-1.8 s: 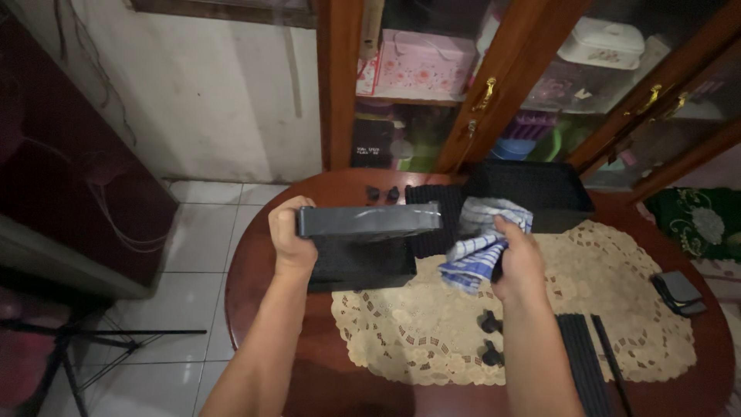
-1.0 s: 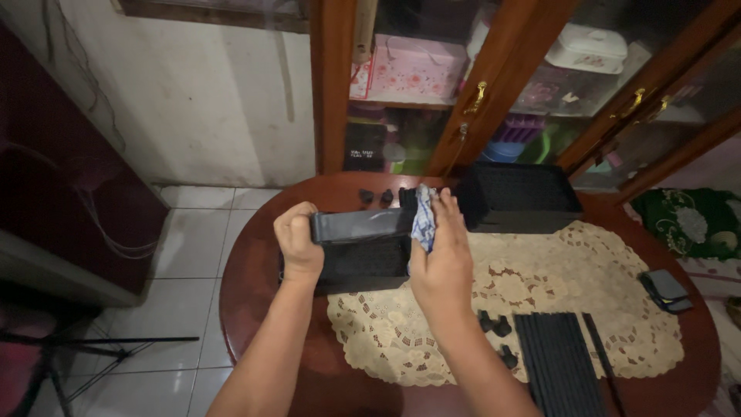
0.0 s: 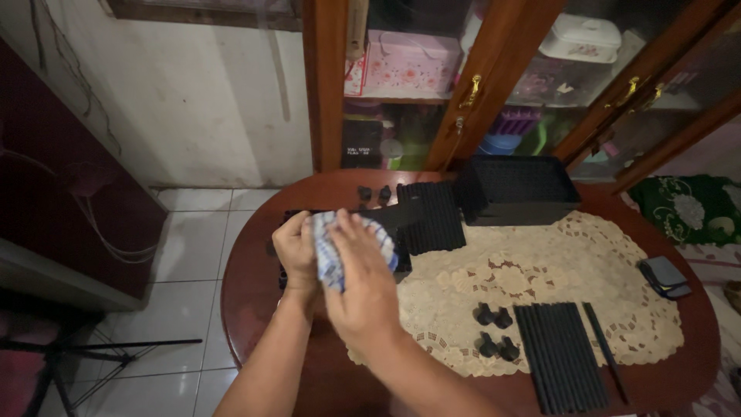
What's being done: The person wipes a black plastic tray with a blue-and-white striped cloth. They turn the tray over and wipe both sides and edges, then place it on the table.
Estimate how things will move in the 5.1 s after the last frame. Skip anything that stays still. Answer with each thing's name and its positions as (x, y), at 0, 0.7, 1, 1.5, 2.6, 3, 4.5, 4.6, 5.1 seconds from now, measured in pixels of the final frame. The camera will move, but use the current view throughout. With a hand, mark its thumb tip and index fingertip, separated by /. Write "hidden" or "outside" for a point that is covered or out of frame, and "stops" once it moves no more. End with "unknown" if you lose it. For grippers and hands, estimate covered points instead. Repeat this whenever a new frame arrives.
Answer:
black perforated plastic tray: (377, 220) (359, 220) (370, 218) (372, 221) (379, 217) (369, 215) (374, 203) stops
blue-and-white striped cloth: (345, 246) (389, 272) (468, 234) (421, 216) (378, 283) (447, 246) (335, 243) (329, 248) (377, 266)
right hand: (332, 269)/(337, 227) (410, 246)/(400, 246) (490, 210)/(481, 208) (417, 227)/(429, 189) (383, 272)/(380, 246) (463, 228)/(461, 216) (343, 267)/(335, 223) (336, 270)/(326, 227) (379, 246)/(377, 225)

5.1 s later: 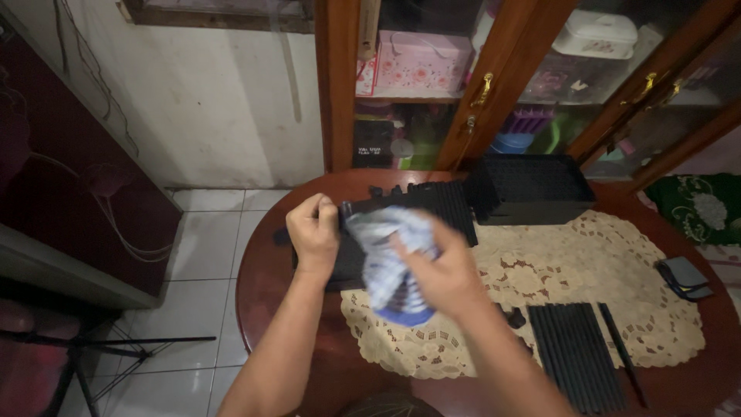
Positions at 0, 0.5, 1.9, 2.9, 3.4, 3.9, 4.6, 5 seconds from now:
black perforated plastic tray: (391, 204) (370, 222) (391, 217) (391, 232) (384, 228) (393, 229) (374, 224) (374, 217)
blue-and-white striped cloth: (394, 263) (415, 246) (516, 230) (513, 230) (497, 203) (434, 197) (407, 196) (491, 184)
left hand: (327, 201)/(326, 216) (343, 200)/(340, 213) (260, 199)/(307, 197) (312, 212)/(318, 196) (319, 213)/(324, 193) (340, 216)/(344, 196) (317, 213)/(320, 189) (314, 209)/(316, 186)
right hand: (396, 243)/(393, 223) (416, 211)/(405, 209) (510, 192)/(497, 189) (510, 197)/(501, 191) (508, 185)/(521, 184) (431, 192)/(441, 192) (414, 189)/(421, 169) (500, 166)/(504, 163)

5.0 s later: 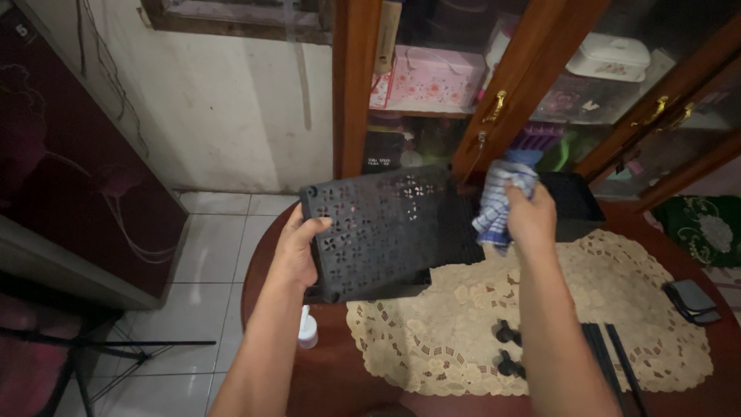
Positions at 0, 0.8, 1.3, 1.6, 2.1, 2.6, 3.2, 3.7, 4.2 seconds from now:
black perforated plastic tray: (384, 232) (391, 245) (407, 225) (397, 222) (375, 215) (390, 222) (392, 226) (390, 227) (396, 239)
blue-and-white striped cloth: (501, 203) (389, 208) (351, 224) (361, 239) (364, 285) (412, 262) (462, 241) (519, 226) (464, 177)
left hand: (326, 223)/(329, 199) (356, 231)/(356, 209) (322, 206)/(343, 198) (324, 205)/(336, 199) (301, 194)/(325, 193) (303, 195)/(335, 193) (302, 199)/(335, 199) (290, 202)/(324, 202) (297, 206)/(323, 200)
right hand: (511, 185)/(514, 182) (392, 215)/(392, 196) (347, 240)/(340, 208) (350, 260)/(337, 229) (369, 316)/(340, 283) (411, 283)/(403, 254) (461, 257)/(468, 230) (532, 212)/(533, 207) (478, 192)/(464, 166)

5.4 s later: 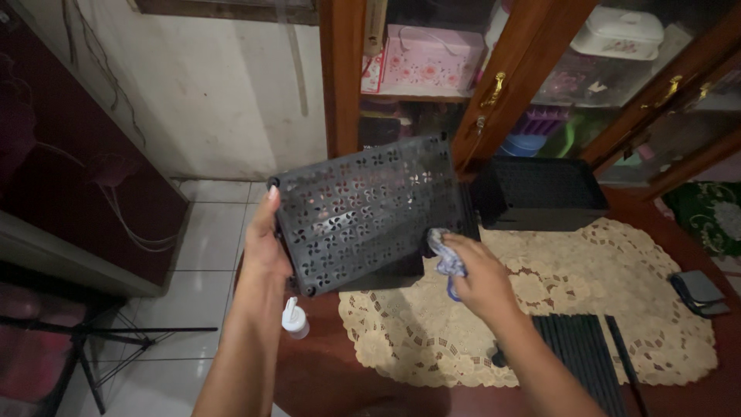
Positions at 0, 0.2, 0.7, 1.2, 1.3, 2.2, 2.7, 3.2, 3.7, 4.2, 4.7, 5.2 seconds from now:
black perforated plastic tray: (368, 213) (373, 216) (388, 229) (389, 240) (387, 242) (371, 227) (372, 217) (368, 217) (361, 210) (358, 195) (347, 196) (353, 202)
blue-and-white striped cloth: (447, 259) (466, 260) (461, 205) (404, 216) (388, 210) (466, 198) (415, 208) (394, 228) (444, 201) (371, 234) (336, 270) (457, 176)
left hand: (271, 190)/(301, 183) (275, 194)/(295, 178) (306, 203)/(317, 180) (331, 208)/(336, 190) (331, 208)/(334, 191) (300, 201)/(305, 182) (289, 198)/(301, 179) (290, 200)/(304, 187) (279, 195)/(297, 182) (285, 193)/(294, 174) (269, 198)/(284, 186) (268, 195)/(284, 179)
right hand: (456, 265)/(444, 237) (476, 247)/(476, 236) (464, 195)/(472, 179) (403, 199)/(405, 171) (392, 205)/(392, 189) (465, 170)/(471, 164) (418, 225)/(409, 194) (393, 244)/(397, 217) (445, 212)/(454, 184) (360, 247)/(371, 213) (346, 283)/(333, 247) (454, 171)/(464, 148)

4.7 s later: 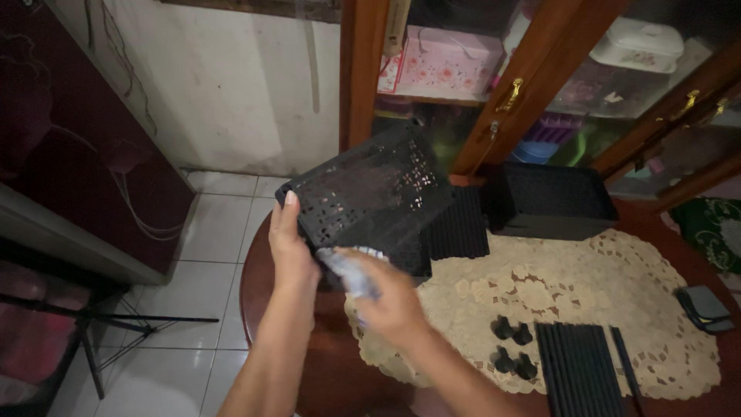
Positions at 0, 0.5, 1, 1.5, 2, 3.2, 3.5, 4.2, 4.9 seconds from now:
black perforated plastic tray: (365, 197) (372, 204) (373, 208) (387, 215) (381, 212) (366, 206) (379, 218) (379, 210) (372, 207)
blue-and-white striped cloth: (350, 271) (476, 183) (404, 215) (415, 233) (387, 253) (499, 203) (464, 162) (444, 236) (361, 281)
left hand: (288, 195)/(302, 183) (288, 192)/(304, 177) (295, 194)/(313, 183) (308, 201)/(324, 189) (303, 201)/(317, 189) (277, 202)/(306, 188) (292, 202)/(311, 183) (293, 201)/(312, 183) (295, 201)/(306, 186)
right hand: (359, 285)/(348, 248) (473, 178)/(485, 156) (401, 230)/(405, 195) (408, 244)/(418, 215) (376, 273)/(381, 237) (500, 203)/(505, 175) (473, 182)/(466, 147) (447, 250)/(448, 213) (367, 304)/(359, 265)

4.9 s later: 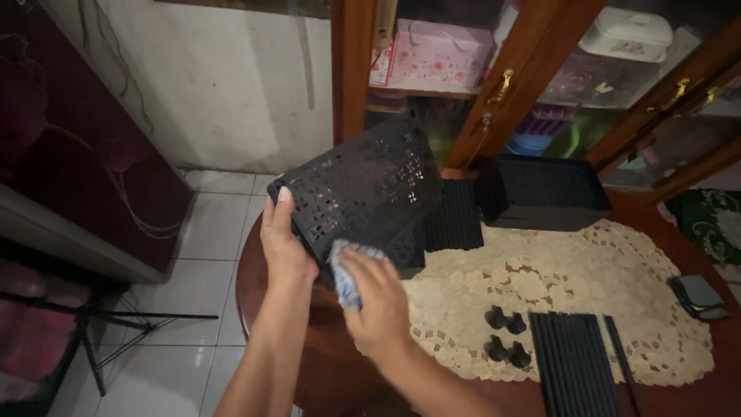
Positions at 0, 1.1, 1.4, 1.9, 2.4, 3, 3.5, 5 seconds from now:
black perforated plastic tray: (359, 197) (357, 200) (356, 198) (358, 195) (368, 187) (369, 195) (364, 219) (382, 220)
blue-and-white striped cloth: (350, 270) (370, 234) (335, 267) (368, 263) (360, 208) (338, 260) (398, 171) (450, 169)
left hand: (282, 192)/(293, 178) (305, 201)/(303, 181) (297, 197)/(298, 183) (296, 202)/(296, 183) (309, 202)/(306, 182) (301, 201)/(303, 182) (316, 205)/(311, 182) (310, 200)/(334, 193)
right hand: (356, 293)/(347, 254) (371, 249)/(373, 218) (341, 285)/(334, 250) (370, 253)/(374, 234) (363, 225)/(364, 194) (332, 258)/(334, 238) (402, 158)/(417, 132) (450, 148)/(458, 133)

